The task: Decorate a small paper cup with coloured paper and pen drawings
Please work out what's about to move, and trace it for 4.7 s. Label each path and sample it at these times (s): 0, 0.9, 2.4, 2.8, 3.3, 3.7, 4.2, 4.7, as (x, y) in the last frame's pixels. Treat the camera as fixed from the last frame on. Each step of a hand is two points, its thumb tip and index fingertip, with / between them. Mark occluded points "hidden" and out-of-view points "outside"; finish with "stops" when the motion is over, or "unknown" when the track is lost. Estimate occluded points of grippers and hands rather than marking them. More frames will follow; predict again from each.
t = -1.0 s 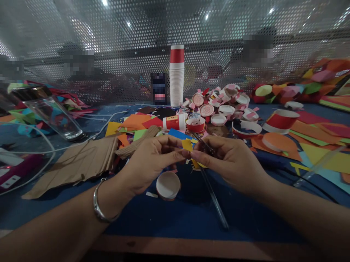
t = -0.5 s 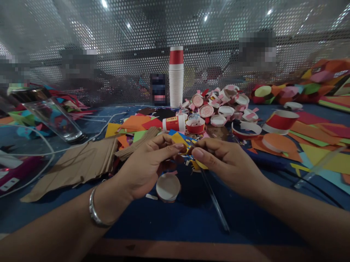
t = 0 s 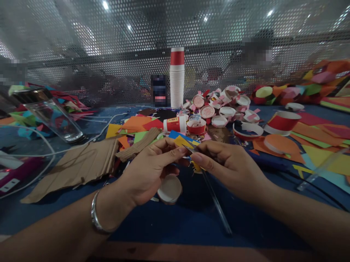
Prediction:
dark-handled scissors: (197, 151) (197, 150) (206, 152) (206, 149) (204, 149) (203, 156) (202, 167) (204, 170)
yellow paper strip: (183, 143) (183, 144) (185, 148) (183, 149) (182, 149) (176, 148) (182, 158) (188, 174)
left hand: (192, 148)/(186, 148) (192, 149)/(184, 153) (201, 155)/(191, 155) (193, 153)/(191, 154) (191, 153)/(185, 155) (183, 150)/(178, 154) (185, 160)/(185, 162) (183, 164)/(185, 160)
right hand: (190, 153)/(200, 168) (190, 154)/(198, 170) (186, 161)/(196, 163) (188, 159)/(194, 161) (191, 157)/(192, 155) (198, 161)/(196, 158) (206, 173)/(205, 169) (208, 174)/(208, 167)

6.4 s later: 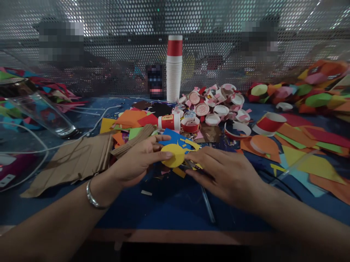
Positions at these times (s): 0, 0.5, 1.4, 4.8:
small paper cup base with yellow circle: (173, 155) (172, 147) (170, 148) (180, 165)
dark-handled scissors: (192, 167) (199, 179) stops
blue hot glue gun: (254, 160) (254, 160) (248, 155) (246, 181)
left hand: (176, 152)/(173, 138) (170, 147)/(172, 140) (168, 143)/(166, 141) (183, 155)/(175, 157)
right hand: (190, 168)/(187, 159) (250, 156)/(246, 143) (244, 158)/(245, 157) (247, 191)/(226, 188)

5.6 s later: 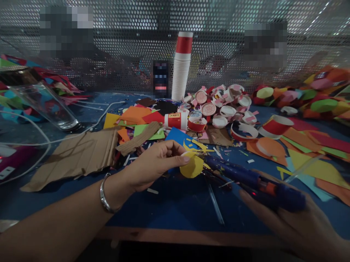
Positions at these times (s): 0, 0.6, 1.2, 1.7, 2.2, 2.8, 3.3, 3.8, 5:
small paper cup base with yellow circle: (191, 164) (191, 164) (185, 156) (174, 145) (172, 143) (173, 143) (173, 143) (178, 151) (182, 161)
blue hot glue gun: (258, 184) (255, 187) (270, 171) (254, 171) (256, 176) stops
yellow paper strip: hidden hidden (185, 172) (185, 172) (182, 174) (181, 191) (183, 195) (196, 152) (191, 151)
left hand: (197, 159)/(187, 158) (197, 160)/(189, 157) (186, 148)/(185, 147) (176, 136)/(177, 137) (173, 134)/(173, 137) (173, 135)/(174, 137) (172, 136)/(173, 136) (182, 147)/(177, 145) (196, 158)/(184, 156)
right hand: (257, 200)/(235, 198) (252, 204)/(232, 201) (259, 174)/(255, 168) (252, 171)/(248, 159) (190, 220)/(183, 183) (185, 187)/(177, 184) (182, 187)/(180, 191) (192, 152)/(193, 144) (189, 153)/(189, 144)

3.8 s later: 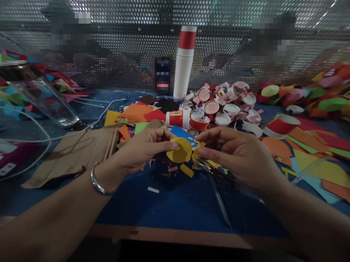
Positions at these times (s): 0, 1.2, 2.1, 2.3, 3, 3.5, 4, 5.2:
small paper cup base with yellow circle: (179, 150) (183, 160) (182, 161) (182, 161) (170, 139) (171, 137) (172, 133) (172, 134)
yellow paper strip: (198, 151) (193, 149) (195, 150) (194, 150) (170, 124) (168, 122) (162, 122) (161, 123)
yellow paper strip: (187, 170) (187, 170) (187, 170) (187, 170) (186, 169) (187, 172) (188, 172) (188, 190)
left hand: (183, 145)/(179, 144) (198, 157)/(186, 155) (197, 158)/(186, 156) (197, 159)/(185, 156) (180, 133)/(170, 131) (178, 133)/(168, 131) (178, 134)/(164, 131) (182, 134)/(171, 134)
right hand: (194, 151)/(195, 143) (191, 152)/(191, 143) (191, 153)/(191, 144) (190, 154)/(191, 145) (189, 167)/(187, 169) (189, 177)/(186, 175) stops

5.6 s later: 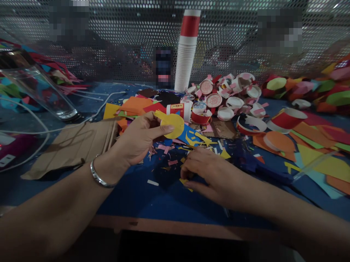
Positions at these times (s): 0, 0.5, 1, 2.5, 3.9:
small paper cup base with yellow circle: (172, 126) (174, 130) (185, 140) (194, 145) (193, 146)
yellow paper strip: (160, 115) (158, 126) (167, 138) (175, 150) (174, 153)
yellow paper strip: (186, 184) (194, 170) (202, 135) (204, 127) (201, 128)
left hand: (179, 128)/(169, 123) (184, 135)/(172, 125) (194, 145)/(177, 135) (208, 154)/(183, 144) (198, 136)/(187, 142)
right hand: (184, 180)/(185, 181) (188, 163)/(189, 163) (204, 128)/(210, 128) (197, 129)/(205, 128) (200, 133)/(202, 131)

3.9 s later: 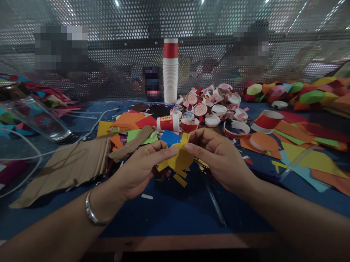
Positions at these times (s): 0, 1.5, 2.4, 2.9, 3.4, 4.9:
small paper cup base with yellow circle: (180, 157) (182, 165) (171, 146) (168, 143) (169, 145) (176, 156)
blue hot glue gun: (262, 174) (262, 174) (262, 174) (262, 174) (264, 160) (239, 173)
yellow paper strip: (164, 165) (169, 177) (164, 160) (162, 158) (163, 160) (167, 170)
yellow paper strip: (185, 140) (181, 150) (164, 132) (161, 129) (162, 132) (173, 141)
left hand: (183, 148)/(176, 153) (190, 164)/(176, 160) (168, 142)/(168, 138) (167, 140)/(161, 137) (171, 143)/(160, 143) (181, 152)/(167, 152)
right hand: (183, 144)/(187, 142) (178, 153)/(184, 154) (214, 155)/(217, 158) (251, 172)/(246, 160) (252, 165)/(257, 162) (236, 182)/(221, 186)

